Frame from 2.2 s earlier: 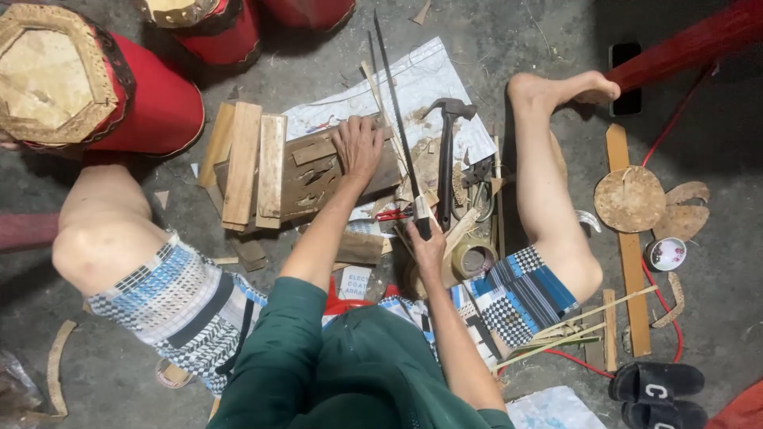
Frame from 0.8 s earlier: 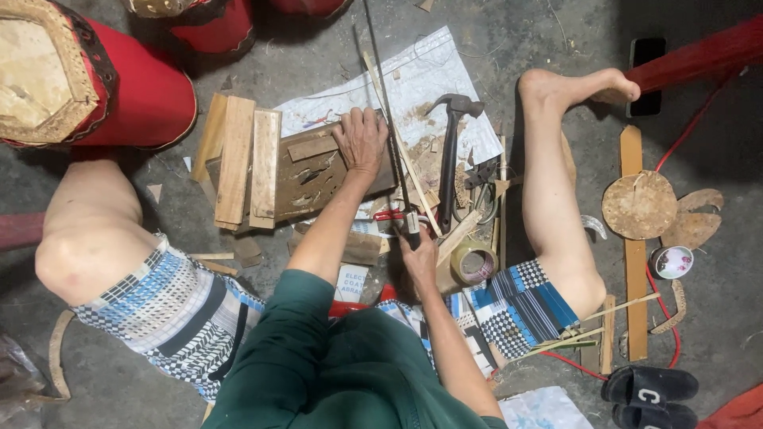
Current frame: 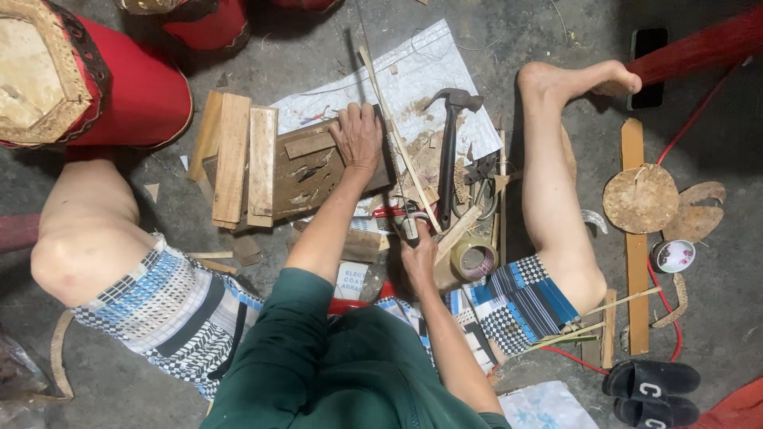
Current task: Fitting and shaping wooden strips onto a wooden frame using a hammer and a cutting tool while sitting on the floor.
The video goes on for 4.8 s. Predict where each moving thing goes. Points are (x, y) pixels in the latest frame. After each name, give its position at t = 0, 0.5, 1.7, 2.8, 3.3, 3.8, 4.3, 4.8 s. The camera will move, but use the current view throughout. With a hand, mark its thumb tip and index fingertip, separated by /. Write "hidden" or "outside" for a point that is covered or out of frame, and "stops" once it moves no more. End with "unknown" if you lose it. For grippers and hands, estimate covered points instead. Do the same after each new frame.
right hand: (401, 235)/(406, 224) (390, 224)/(398, 216) (393, 227)/(400, 221) (398, 236)/(405, 228) (392, 224)/(399, 217) (393, 222)/(401, 216) (392, 213)/(400, 207) (393, 230)/(400, 223)

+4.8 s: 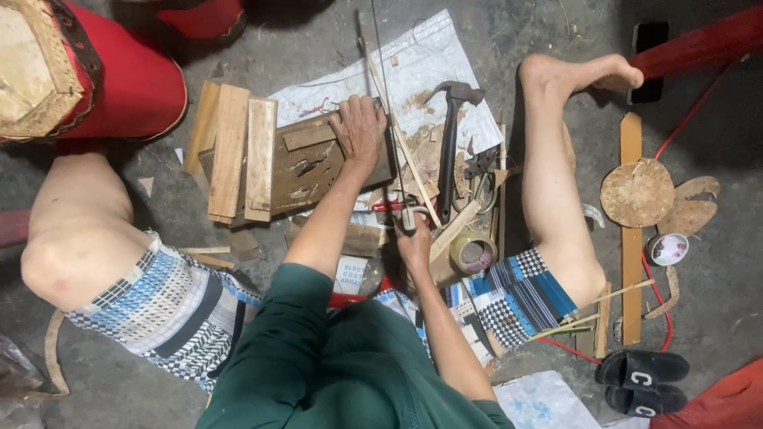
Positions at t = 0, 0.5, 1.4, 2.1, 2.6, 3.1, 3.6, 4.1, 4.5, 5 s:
hacksaw: (391, 122) (392, 122) (386, 109) (392, 124) (391, 113) (390, 103) (389, 105) (393, 114) (392, 110) (395, 126)
right hand: (392, 226)/(400, 219) (396, 226)/(404, 220) (394, 208)/(401, 203) (397, 231)/(405, 225) (394, 214)/(402, 210) (393, 205)/(402, 199) (393, 207)/(400, 202) (393, 219)/(403, 213) (392, 215)/(401, 209) (397, 233)/(405, 226)

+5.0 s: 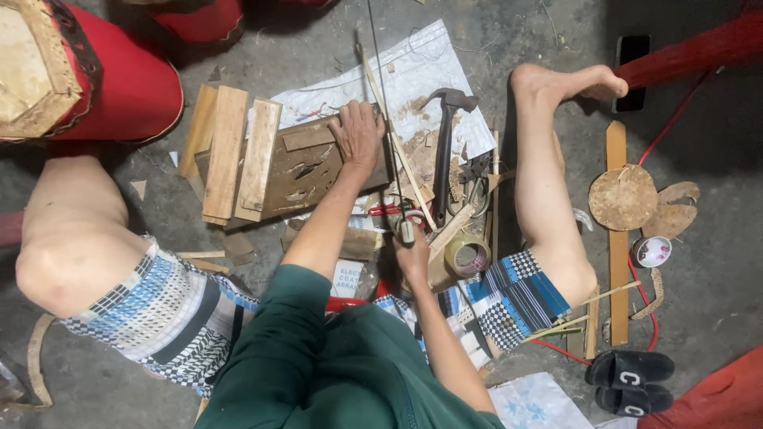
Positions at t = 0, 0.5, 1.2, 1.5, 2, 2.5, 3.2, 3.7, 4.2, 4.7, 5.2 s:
hacksaw: (389, 131) (392, 128) (387, 125) (390, 123) (392, 123) (385, 121) (385, 119) (385, 123) (385, 120) (386, 111) (386, 110)
right hand: (391, 237)/(399, 230) (391, 233)/(400, 226) (388, 234)/(397, 225) (390, 233)/(399, 223) (394, 228)/(401, 220) (388, 231)/(399, 223) (389, 218)/(397, 216) (388, 224)/(397, 221) (387, 221)/(397, 217) (386, 211)/(394, 210) (386, 208)/(395, 206)

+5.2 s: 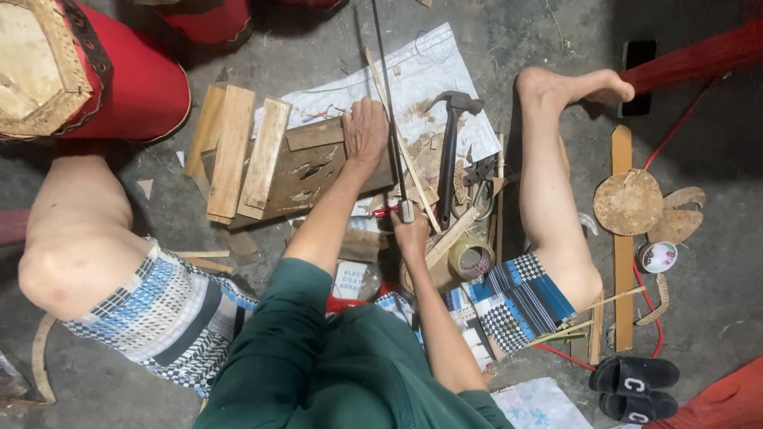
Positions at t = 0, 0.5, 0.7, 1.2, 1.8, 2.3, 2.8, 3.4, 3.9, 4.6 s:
hacksaw: (391, 114) (392, 126) (391, 117) (390, 113) (395, 131) (394, 127) (392, 116) (392, 128) (396, 126) (393, 132)
right hand: (390, 212)/(399, 211) (388, 226)/(398, 223) (390, 214)/(400, 213) (388, 209)/(397, 209) (389, 231)/(398, 229) (390, 225)/(401, 224) (387, 212)/(398, 211) (389, 231)/(398, 228) stops

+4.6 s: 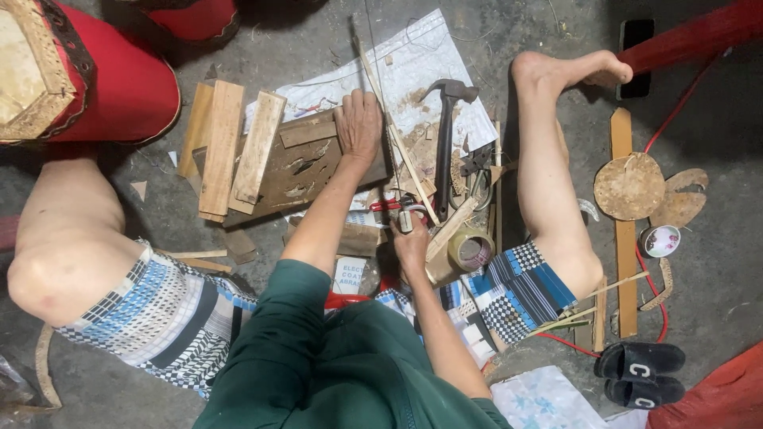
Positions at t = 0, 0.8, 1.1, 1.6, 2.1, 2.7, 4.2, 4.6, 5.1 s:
hacksaw: (386, 123) (385, 124) (381, 109) (383, 119) (383, 117) (383, 98) (384, 117) stops
right hand: (388, 219)/(396, 218) (388, 222)/(395, 219) (383, 210)/(391, 208) (387, 220)/(395, 217) (390, 220)/(400, 218) (382, 205)/(393, 202) (386, 228)/(396, 223) (389, 228)/(398, 223) (387, 221)/(397, 216)

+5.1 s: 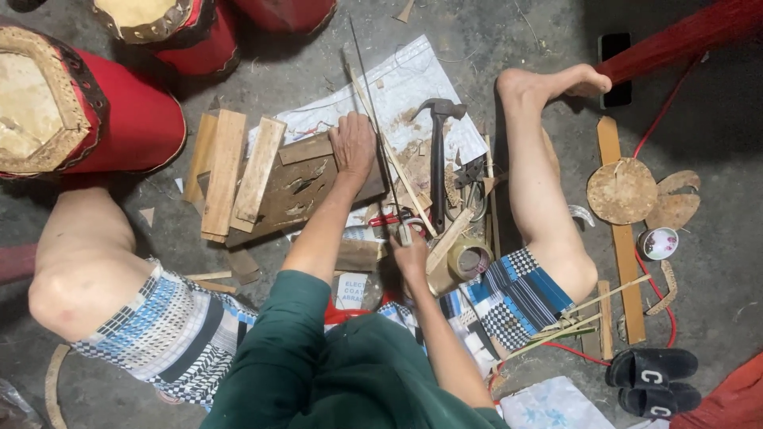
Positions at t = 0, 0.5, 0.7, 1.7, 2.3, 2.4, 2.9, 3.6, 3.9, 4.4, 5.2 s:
hacksaw: (379, 136) (379, 126) (382, 140) (432, 133) (414, 129) (405, 131) (377, 130) (372, 119) (380, 131) (385, 128) (374, 134)
left hand: (367, 121)/(366, 127) (368, 122)/(366, 126) (368, 122)/(367, 126) (389, 131)/(380, 123) (370, 124)/(366, 120) (372, 122)/(366, 121) (369, 117)/(364, 118) (367, 117)/(365, 120) (371, 118)/(365, 117) (378, 125)/(368, 121) (362, 116)/(361, 117)
right hand: (388, 238)/(399, 234) (386, 226)/(395, 222) (389, 241)/(398, 237) (410, 230)/(420, 228) (403, 232)/(411, 230) (397, 234)/(405, 232) (389, 232)/(396, 229) (386, 216)/(394, 212) (387, 231)/(396, 229) stops

